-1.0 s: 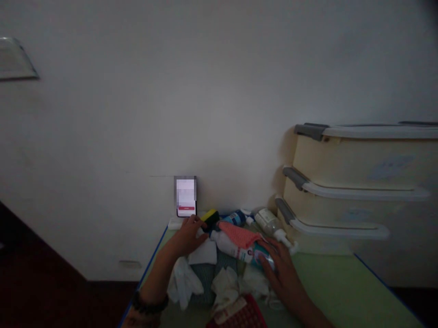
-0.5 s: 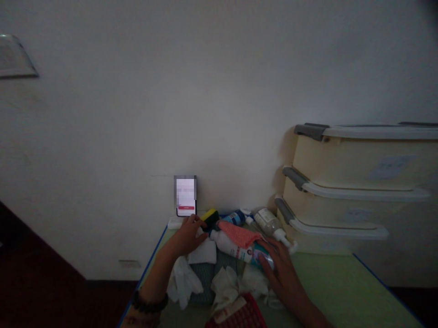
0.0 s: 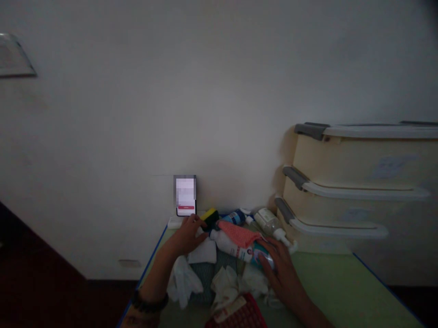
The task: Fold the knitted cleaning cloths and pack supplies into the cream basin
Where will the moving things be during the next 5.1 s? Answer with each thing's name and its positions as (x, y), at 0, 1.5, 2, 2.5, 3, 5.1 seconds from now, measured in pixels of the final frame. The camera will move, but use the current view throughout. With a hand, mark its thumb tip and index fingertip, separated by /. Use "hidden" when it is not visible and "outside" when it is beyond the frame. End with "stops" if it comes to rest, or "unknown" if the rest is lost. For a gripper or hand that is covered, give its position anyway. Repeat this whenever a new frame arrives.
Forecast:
large white bottle with teal label: (244, 250) (244, 250) (244, 250) (246, 254) (249, 254) (242, 287)
pink cloth: (240, 234) (240, 234) (240, 234) (240, 237) (241, 239) (265, 247)
left hand: (205, 235)/(206, 229) outside (224, 237)/(225, 242) (216, 243)/(219, 230) (217, 251)/(217, 236) unknown
right hand: (260, 259)/(256, 242) (261, 258)/(257, 240) (260, 258)/(256, 240) (264, 262)/(261, 241) (270, 266)/(275, 242) (258, 269)/(254, 259)

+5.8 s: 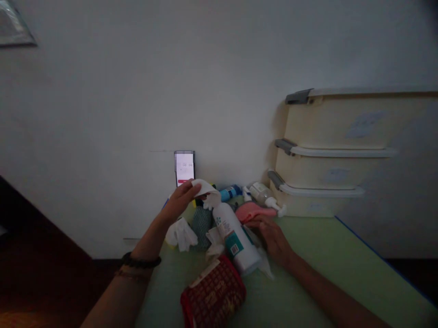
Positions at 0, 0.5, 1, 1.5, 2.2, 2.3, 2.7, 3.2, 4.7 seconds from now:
red roll of bags: (214, 293) (214, 293) (214, 293) (214, 293) (220, 305) (220, 302) (225, 259) (227, 247) (174, 197)
cream latex glove: (215, 241) (215, 241) (213, 239) (212, 226) (215, 225) (213, 226) (211, 218) hidden (213, 245)
small white cloth pad: (207, 190) (216, 199) (219, 209) stops
left hand: (202, 184)/(206, 190) (208, 204)/(209, 201) (204, 238)/(211, 218) (203, 211)/(209, 203) (203, 193)/(212, 192) (205, 200)/(212, 199) (205, 215)/(212, 211) (219, 265)/(235, 226) (201, 236)/(213, 217)
right hand: (260, 224)/(245, 225) (240, 268)/(231, 239) (243, 266)/(234, 232) (248, 321)/(228, 258) outside/(212, 279) outside/(214, 277) (231, 289)/(235, 238) (235, 276)/(238, 227) (254, 226)/(260, 201)

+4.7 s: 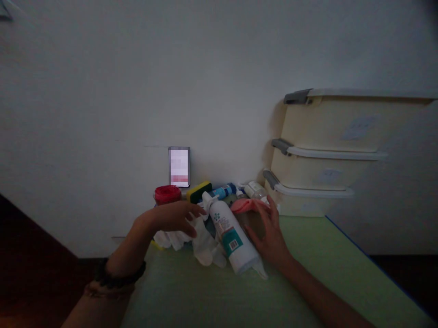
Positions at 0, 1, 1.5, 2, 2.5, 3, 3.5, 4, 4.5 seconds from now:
large white bottle with teal label: (231, 235) (239, 223) (251, 208) (254, 227) (245, 245) (236, 245) (232, 259) (229, 295) (225, 303)
cream latex glove: (207, 245) (218, 216) (171, 224) (198, 232) (190, 224) (180, 200) (163, 208) (166, 218) (174, 221)
left hand: (194, 236)/(207, 216) (213, 199)/(213, 198) (185, 183)/(182, 187) (199, 201)/(199, 202) (191, 192)/(189, 198) (179, 168)/(177, 170) (170, 164)/(170, 163) (177, 177)/(178, 178) (186, 189)/(189, 189)
right hand: (249, 225)/(255, 201) (241, 247)/(243, 210) (263, 215)/(263, 196) (248, 253)/(247, 218) (230, 284)/(232, 248) (231, 274)/(229, 241) (237, 275)/(224, 239) (245, 289)/(223, 254) outside/(222, 267)

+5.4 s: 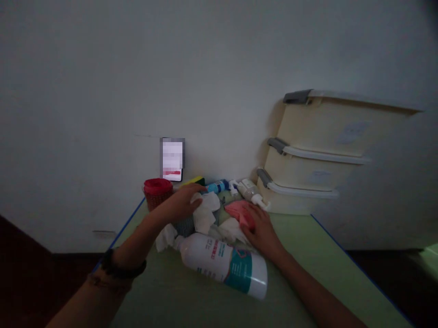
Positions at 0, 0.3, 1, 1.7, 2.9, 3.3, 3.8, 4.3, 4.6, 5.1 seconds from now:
pink cloth: (240, 212) (240, 214) (240, 215) (235, 221) (241, 210) (239, 213) (247, 223) stops
cream latex glove: (205, 212) (205, 207) (208, 210) (191, 189) (204, 185) (204, 205) (195, 206) stops
grey-green knitted cloth: (185, 225) (185, 225) (185, 225) (185, 225) (194, 220) (200, 224) (186, 225) stops
grey-green knitted cloth: (208, 222) (208, 222) (208, 222) (208, 222) (213, 217) (214, 217) (231, 210) stops
clear pump bottle: (250, 190) (250, 190) (249, 188) (247, 193) (247, 194) (249, 191) (254, 198) stops
cream storage box with white lid: (342, 125) (342, 125) (342, 125) (342, 125) (342, 125) (342, 125) (342, 125) (342, 125) (342, 125) (357, 92)
left hand: (203, 200)/(207, 192) (210, 222)/(215, 211) (197, 225)/(209, 213) (195, 181)/(193, 179) (195, 187)/(197, 187) (202, 213)/(211, 196) (232, 175)/(238, 162) (316, 133)/(305, 106) (307, 99)/(275, 97) (295, 73)/(297, 73)
right hand: (243, 222)/(241, 210) (250, 213)/(243, 208) (245, 223)/(242, 203) (236, 235)/(233, 218) (251, 213)/(250, 215) (245, 216)/(244, 209) (266, 186)/(261, 181) (389, 138)/(378, 138) (422, 117)/(389, 127) outside/(422, 51)

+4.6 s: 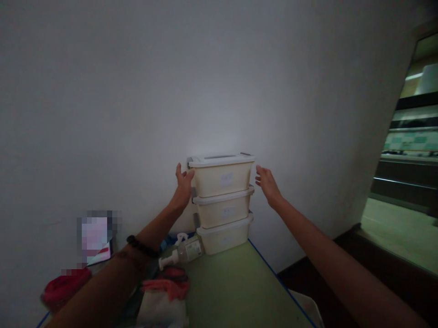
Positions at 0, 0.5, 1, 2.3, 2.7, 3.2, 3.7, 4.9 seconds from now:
cream storage box with white lid: (221, 175) (212, 164) (134, 220) (152, 260) (152, 262) (154, 262) (149, 267) (149, 274)
left hand: (192, 169)/(180, 165) (170, 162)/(182, 154) unknown
right hand: (257, 166)/(255, 169) (253, 142)/(235, 139) (206, 194)/(184, 185) (180, 228)/(188, 221) (178, 231)/(188, 220) (181, 231)/(188, 221) (149, 252)/(155, 238) (150, 257)/(149, 250)

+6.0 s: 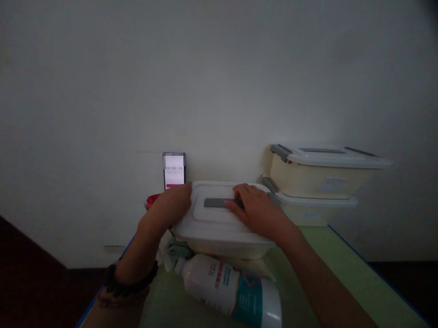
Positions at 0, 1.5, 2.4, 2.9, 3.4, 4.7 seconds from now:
left hand: (190, 192)/(193, 194) (204, 197)/(207, 190) stops
right hand: (227, 202)/(234, 200) (230, 199)/(236, 200) (267, 197)/(270, 206) (261, 195)/(270, 206) (266, 196)/(270, 207) (253, 194)/(251, 188)

